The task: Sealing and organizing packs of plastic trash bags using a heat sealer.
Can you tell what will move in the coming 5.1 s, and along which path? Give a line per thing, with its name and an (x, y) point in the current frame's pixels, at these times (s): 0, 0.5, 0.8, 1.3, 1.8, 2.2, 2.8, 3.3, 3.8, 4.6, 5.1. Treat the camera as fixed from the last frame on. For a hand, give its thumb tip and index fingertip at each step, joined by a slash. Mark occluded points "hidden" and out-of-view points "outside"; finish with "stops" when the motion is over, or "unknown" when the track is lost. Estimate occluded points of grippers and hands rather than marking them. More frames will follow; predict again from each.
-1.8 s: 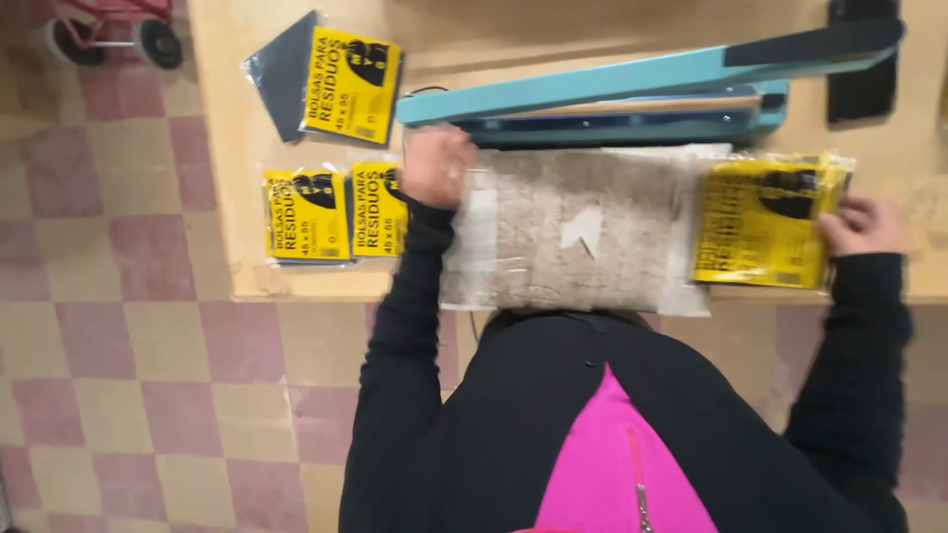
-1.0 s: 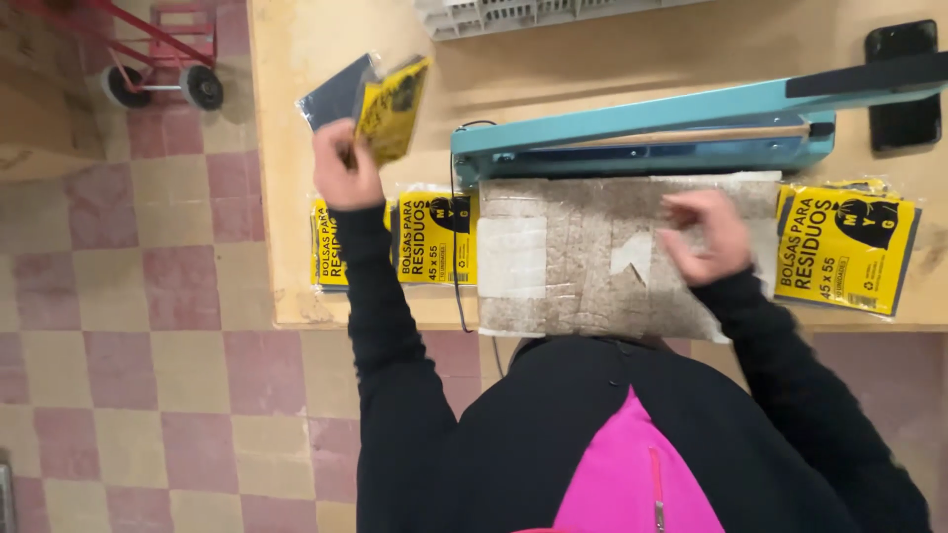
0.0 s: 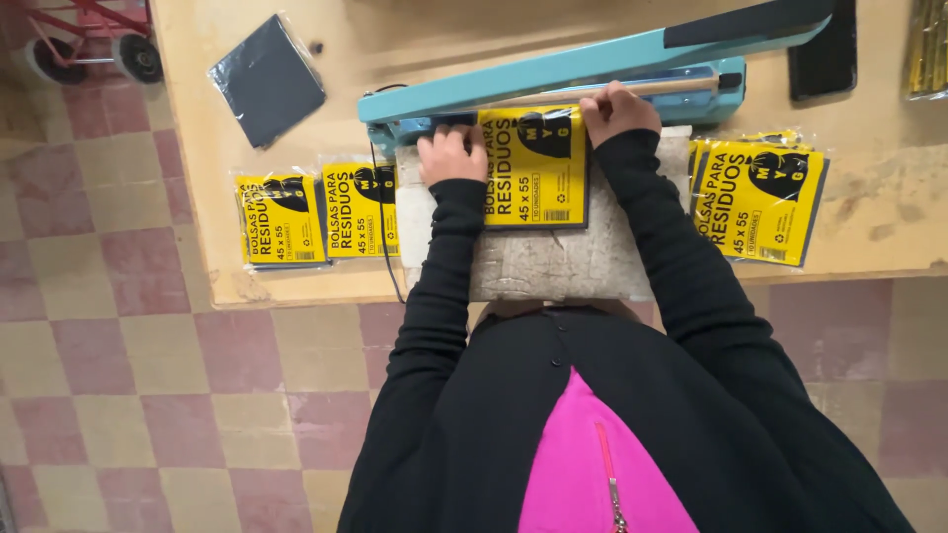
teal heat sealer with hinged arm: (570, 68) (578, 71) (552, 84) (550, 76) (544, 66) (560, 65) (578, 52) stops
yellow trash bag pack: (533, 166) (531, 161) (527, 162) (532, 164) (532, 158) (538, 151) (571, 161) (680, 159) (811, 156) (766, 191) (766, 191)
yellow trash bag pack: (283, 219) (283, 219) (283, 219) (283, 219) (283, 219) (283, 219) (283, 219) (283, 219) (331, 191) (249, 191) (528, 202)
left hand: (477, 130)/(468, 132) (471, 125)/(464, 128) (469, 129)/(462, 137) (557, 198)/(577, 146) (558, 195)/(579, 145) (563, 215)/(580, 153) (590, 215)/(603, 199) (322, 169)/(286, 168) (298, 160)/(296, 165) (258, 192)/(253, 198) (471, 167)/(464, 156)
right hand: (582, 100)/(598, 108) (521, 44)/(556, 30) (525, 65)/(558, 57) (527, 73)/(566, 47) (525, 74)/(562, 44) (532, 62)/(570, 41) (611, 152)/(635, 126) unknown

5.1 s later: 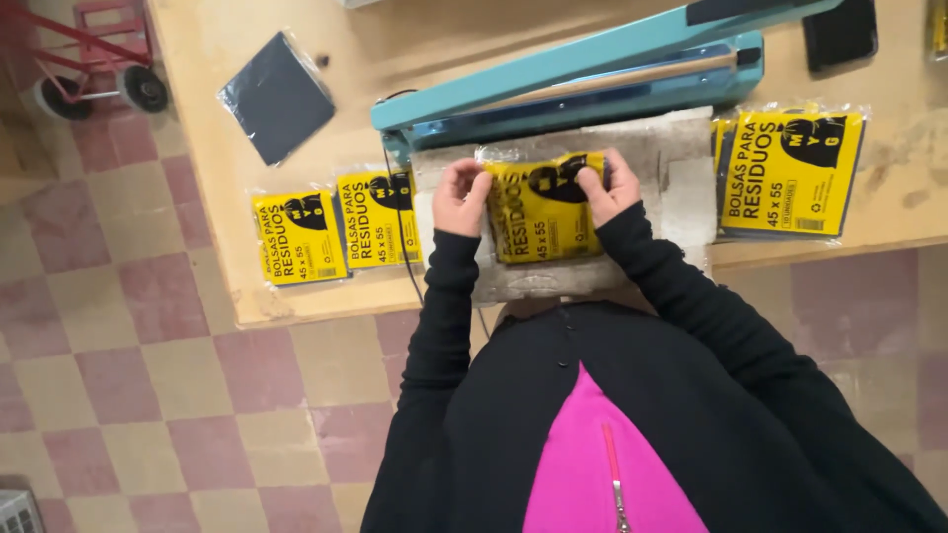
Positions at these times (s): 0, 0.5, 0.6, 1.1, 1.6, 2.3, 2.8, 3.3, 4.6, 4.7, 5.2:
teal heat sealer with hinged arm: (592, 59) (592, 59) (592, 59) (592, 59) (569, 95) (574, 92) (576, 95) (579, 151) stops
yellow trash bag pack: (548, 210) (556, 165) (554, 162) (552, 160) (533, 149) (534, 121) (532, 129) (540, 198) (911, 271) hidden hidden
stack of yellow trash bag packs: (787, 178) (787, 178) (787, 178) (787, 178) (787, 178) (787, 178) (787, 178) (787, 178) (782, 253) (770, 248) (773, 238)
left hand: (486, 180)/(478, 169) (489, 152)/(484, 153) (488, 149)/(482, 150) (490, 147)/(483, 149) (484, 144)/(477, 148) (580, 193)/(591, 142) (582, 197)/(593, 146) (530, 207)/(498, 184) (741, 248)/(692, 219) (740, 238)/(683, 215) (732, 227)/(684, 208)
right hand: (578, 175)/(579, 166) (595, 110)/(604, 116) (591, 105)/(601, 112) (546, 77)/(570, 68) (551, 54)/(579, 57) (550, 49)/(576, 52) (552, 49)/(578, 51) (587, 69)/(587, 73) (769, 248)/(797, 219) (758, 240)/(765, 223) (763, 241)/(750, 233)

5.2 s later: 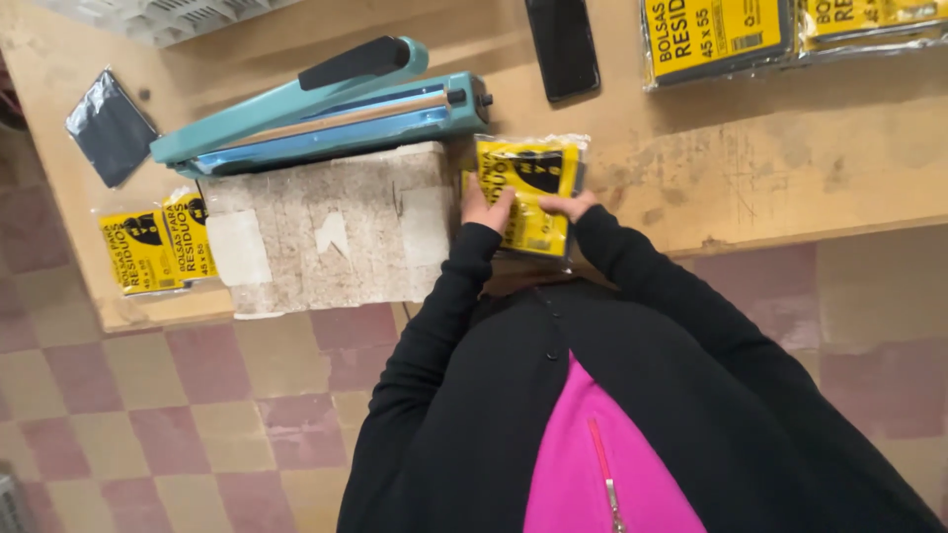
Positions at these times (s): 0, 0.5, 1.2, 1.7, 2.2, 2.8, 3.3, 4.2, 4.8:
stack of yellow trash bag packs: (527, 195) (569, 212) (625, 197) (657, 143) (648, 138) (719, 131) (770, 166) (776, 200) (831, 247)
left hand: (509, 186)/(468, 168) (508, 242)/(478, 223) (610, 213)/(578, 192) (632, 177)/(603, 127) (629, 181)/(586, 114) (685, 130)/(676, 99) (713, 152)/(759, 91) (721, 185)/(762, 148) (839, 246)/(871, 198)
right hand: (544, 200)/(543, 193) (628, 231)/(661, 194) (642, 195)/(623, 171) (672, 165)/(699, 104) (658, 170)/(676, 91) (713, 146)/(682, 124) (758, 148)/(724, 123) (792, 252)/(753, 222) (820, 309)/(785, 274)

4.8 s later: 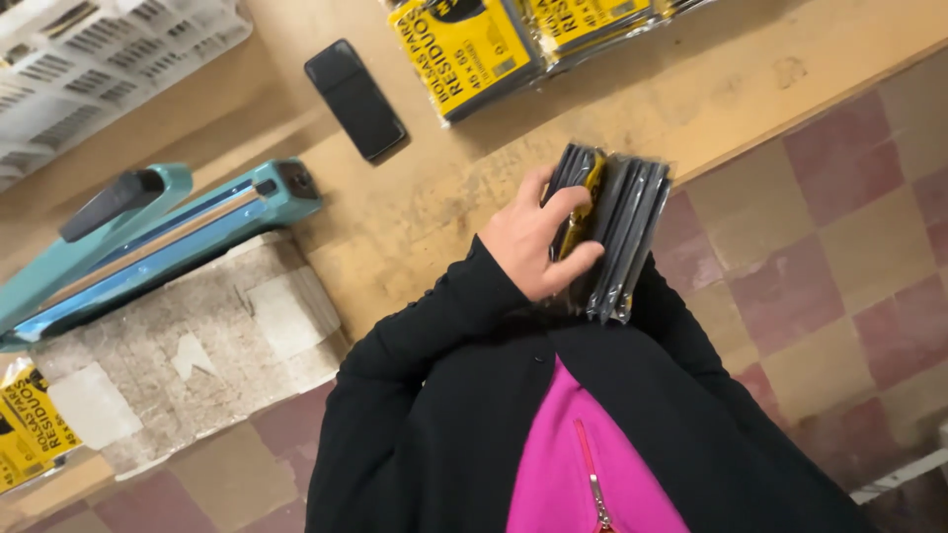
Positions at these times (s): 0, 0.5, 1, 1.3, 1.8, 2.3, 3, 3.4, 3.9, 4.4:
stack of yellow trash bag packs: (604, 234) (774, 195) (859, 150) (868, 100) (883, 24) outside (872, 20) (834, 27) (863, 1) (913, 16)
left hand: (586, 242)/(588, 198) (733, 216)/(747, 168) (798, 171)/(835, 113) (799, 117)/(842, 84) (833, 72)/(846, 20) (875, 60)/outside (753, 101)/(752, 100) (741, 83)/(741, 90) (729, 90)/(731, 95) (695, 166)/(699, 186)
right hand: (643, 277)/(611, 253) (704, 163)/(668, 144) (741, 128)/(707, 112) (767, 94)/(730, 80) (807, 108)/(746, 58) (835, 87)/(775, 63) (820, 32)/(778, 21) (772, 25)/(745, 12) (775, 53)/(769, 17) (766, 75)/(761, 66)

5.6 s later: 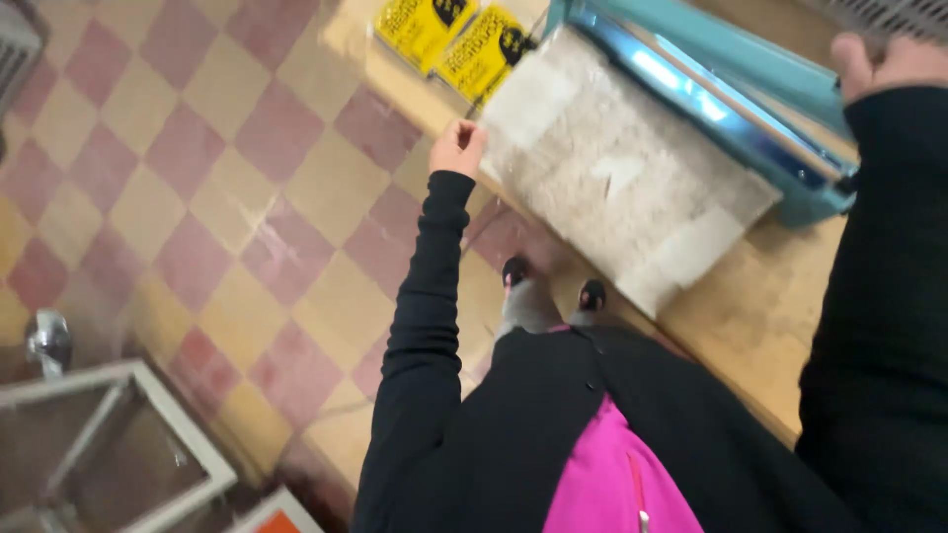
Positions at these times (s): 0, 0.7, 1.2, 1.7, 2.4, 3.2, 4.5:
teal heat sealer with hinged arm: (741, 67) (721, 103) (718, 87) (716, 71) (707, 59) (676, 87) (688, 108)
yellow trash bag pack: (483, 55) (490, 81) (482, 58) (525, 43) (598, 145) (609, 141) (616, 167)
left hand: (486, 127)/(480, 130) (476, 32)/(470, 33) (457, 16)/(453, 14) (486, 28)/(484, 20) (589, 68)/(579, 64) (589, 73)/(578, 75) (431, 0)/(420, 9)
right hand: (849, 66)/(893, 76) (878, 123)/(855, 150) (867, 106)/(850, 130) (840, 88)/(851, 98) (683, 118)/(691, 121) (723, 76)/(756, 94) (720, 139)/(761, 157)

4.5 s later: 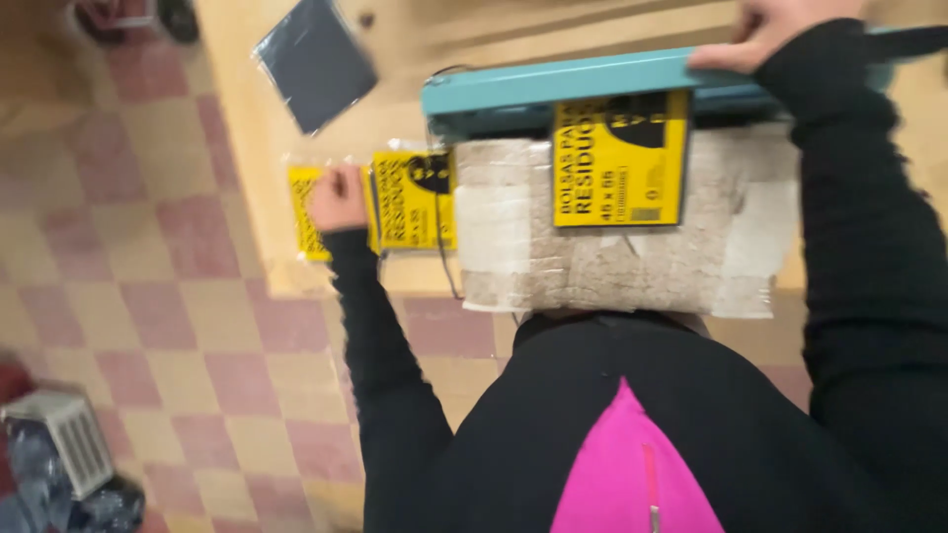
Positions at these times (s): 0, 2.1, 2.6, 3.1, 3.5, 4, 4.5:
teal heat sealer with hinged arm: (659, 71) (867, 60) (867, 60) (867, 60) (867, 60) (743, 68) (687, 82)
yellow trash bag pack: (619, 158) (944, 176) (934, 225) stops
yellow trash bag pack: (415, 200) (493, 163) (483, 131) (647, 198) (628, 169) (621, 156) (627, 167)
left hand: (352, 166)/(349, 180) (456, 121)/(433, 129) (457, 153)/(453, 157) (592, 156)/(582, 156) (577, 123)/(561, 133) (564, 114)/(554, 122) (498, 147)/(487, 165)
right hand: (702, 64)/(753, 45) outside (692, 184)/(697, 153) (704, 151)/(701, 148) (712, 105)/(723, 108) (650, 21)/(694, 10) (662, 44)/(696, 38)

